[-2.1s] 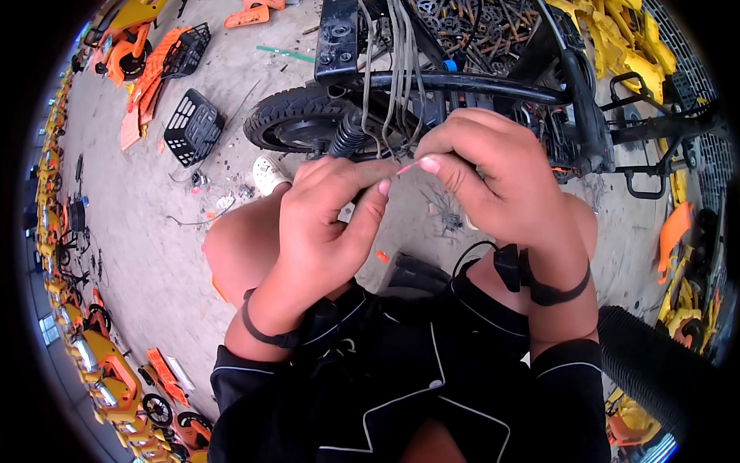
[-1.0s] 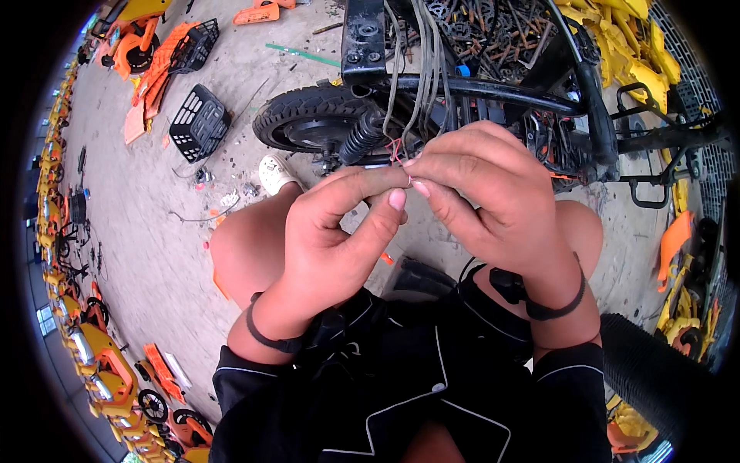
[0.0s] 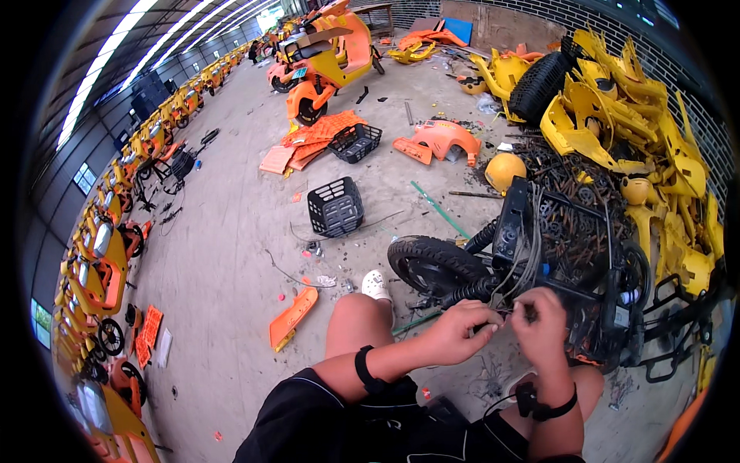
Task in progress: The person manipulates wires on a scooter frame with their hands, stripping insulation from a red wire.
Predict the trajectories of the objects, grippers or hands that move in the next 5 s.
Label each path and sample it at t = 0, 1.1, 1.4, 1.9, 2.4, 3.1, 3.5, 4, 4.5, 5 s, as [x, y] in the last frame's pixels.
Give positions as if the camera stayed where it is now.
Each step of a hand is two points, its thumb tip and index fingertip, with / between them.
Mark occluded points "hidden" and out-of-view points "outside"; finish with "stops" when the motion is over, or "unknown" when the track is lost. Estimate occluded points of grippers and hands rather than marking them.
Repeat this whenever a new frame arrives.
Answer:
right hand: [517, 308]/[521, 304] [507, 327]/[506, 318] [514, 320]/[518, 316] [511, 319]/[516, 313] [512, 315]/[518, 310] [512, 318]/[513, 308] [511, 316]/[510, 306] [517, 320]/[516, 309] [516, 329]/[512, 312] [513, 321]/[512, 310]

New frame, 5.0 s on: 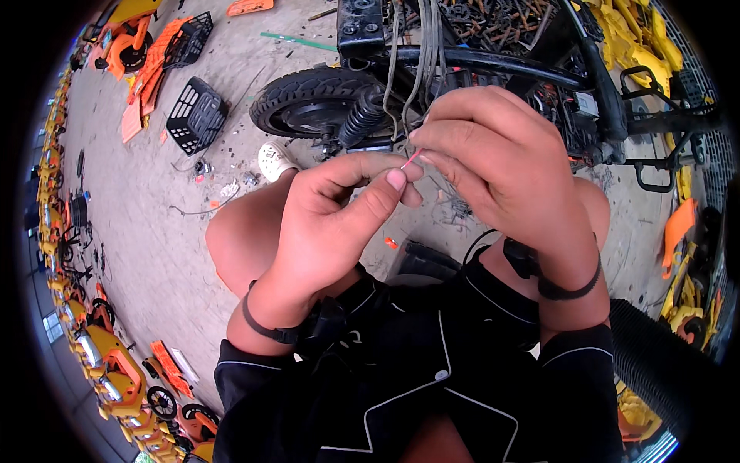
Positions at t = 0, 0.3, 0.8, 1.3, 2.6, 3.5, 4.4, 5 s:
thin red wire: [412, 157] [413, 163] [407, 146] [401, 138] [397, 159] [399, 151] [401, 153] [396, 136]
left hand: [401, 180]/[417, 171] [402, 181]/[417, 178] [398, 168]/[414, 159] [398, 177]/[400, 158] [386, 184]/[387, 171] [396, 176]/[394, 161] [391, 178]/[393, 162] [393, 167]/[400, 150]
right hand: [438, 155]/[427, 138] [452, 162]/[428, 149] [437, 152]/[428, 135] [423, 165]/[413, 146] [407, 172]/[403, 153] [411, 168]/[415, 155] [410, 155]/[401, 149] [401, 162]/[400, 148]

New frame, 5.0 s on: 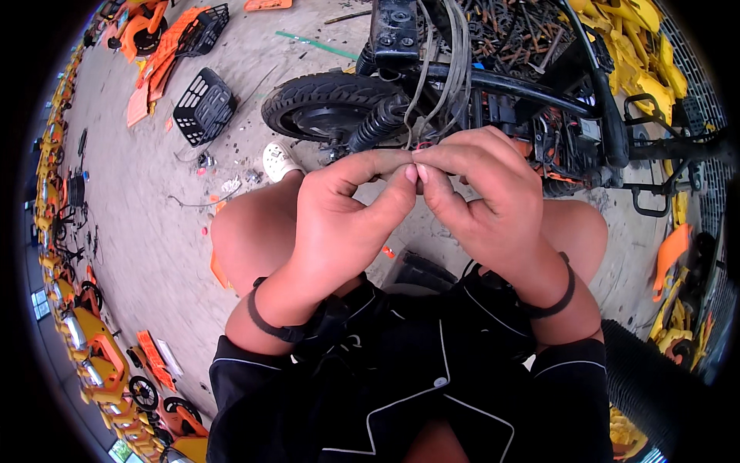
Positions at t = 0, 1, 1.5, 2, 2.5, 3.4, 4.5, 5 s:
thin red wire: [419, 147] [420, 163] [424, 167] [426, 165] [426, 149] [423, 158] [416, 135] [421, 134]
left hand: [412, 177]/[420, 161] [412, 186]/[413, 171] [410, 189]/[415, 175] [416, 183]/[421, 166] [420, 181]/[427, 162] [413, 179]/[419, 158] [415, 177]/[416, 141] [419, 171]/[425, 144]
right hand: [422, 172]/[423, 159] [426, 180]/[430, 160] [428, 172]/[426, 165] [437, 179]/[435, 156] [439, 186]/[438, 154] [428, 162]/[427, 156] [437, 176]/[431, 143] [426, 158]/[427, 144]

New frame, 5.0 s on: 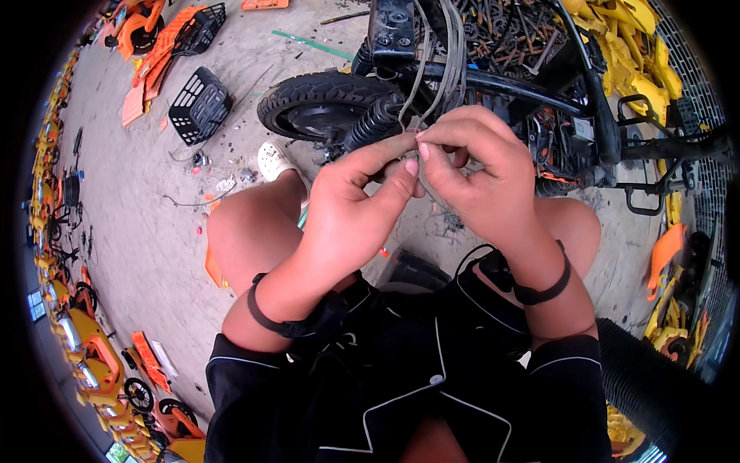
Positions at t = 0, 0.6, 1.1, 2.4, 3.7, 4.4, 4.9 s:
thin red wire: [416, 132] [405, 125] [394, 118] [398, 125] [419, 150] [413, 135] [410, 128]
left hand: [414, 168]/[420, 142] [404, 155]/[420, 144] [405, 160]/[411, 134] [407, 162]/[413, 142] [405, 169]/[416, 154] [404, 168]/[413, 144] [415, 169]/[420, 142]

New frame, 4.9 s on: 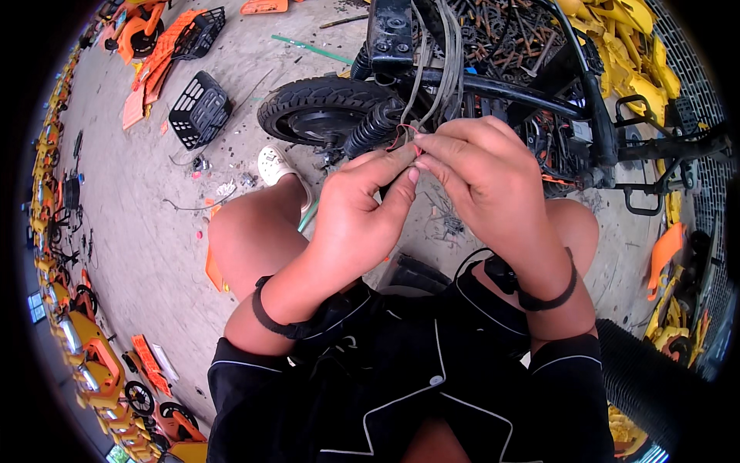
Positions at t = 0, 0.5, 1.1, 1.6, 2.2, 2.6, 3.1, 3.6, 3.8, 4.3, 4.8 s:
thin red wire: [410, 133] [405, 131] [404, 113] [413, 124] [393, 113] [393, 116] [388, 114] [397, 117] [408, 130] [400, 120] [397, 118]
left hand: [415, 173]/[420, 147] [409, 170]/[416, 148] [413, 144]/[417, 126] [421, 147]/[427, 144] [419, 155]/[423, 145] [415, 153]/[421, 138] [412, 157]/[414, 147] [409, 168]/[414, 158] [411, 175]/[419, 166] [411, 169]/[417, 151] [413, 164]/[416, 146]
right hand: [430, 167]/[426, 140] [425, 169]/[420, 142] [418, 131]/[421, 121] [426, 149]/[428, 133] [441, 163]/[424, 128] [441, 160]/[431, 133] [425, 158]/[424, 143] [433, 164]/[434, 152] [440, 170]/[436, 157] [432, 163]/[427, 140] [431, 159]/[426, 141]

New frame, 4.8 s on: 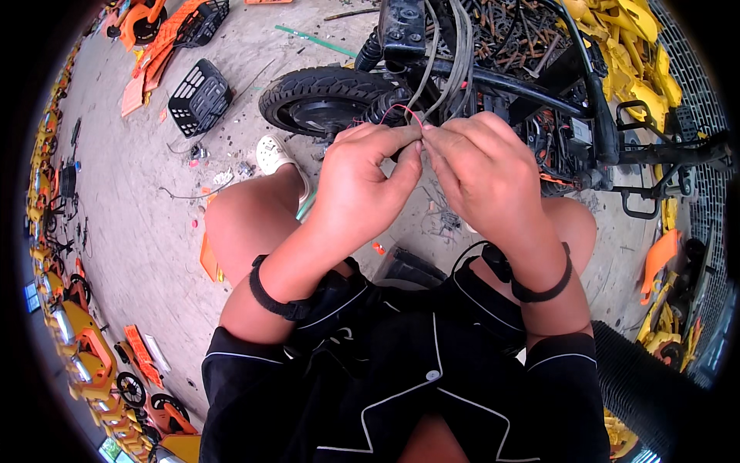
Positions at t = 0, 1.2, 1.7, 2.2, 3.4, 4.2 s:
thin red wire: [404, 108] [407, 106] [420, 102] [425, 105] [418, 109] [412, 118]
left hand: [417, 154]/[421, 137] [415, 146]/[429, 124] [424, 153]/[434, 122] [432, 157]/[442, 124] [428, 159]/[434, 134] [413, 150]/[429, 138]
right hand: [435, 149]/[432, 131] [456, 146]/[454, 143] [443, 147]/[432, 140] [444, 148]/[433, 139] [446, 151]/[451, 139] [446, 153]/[444, 130]

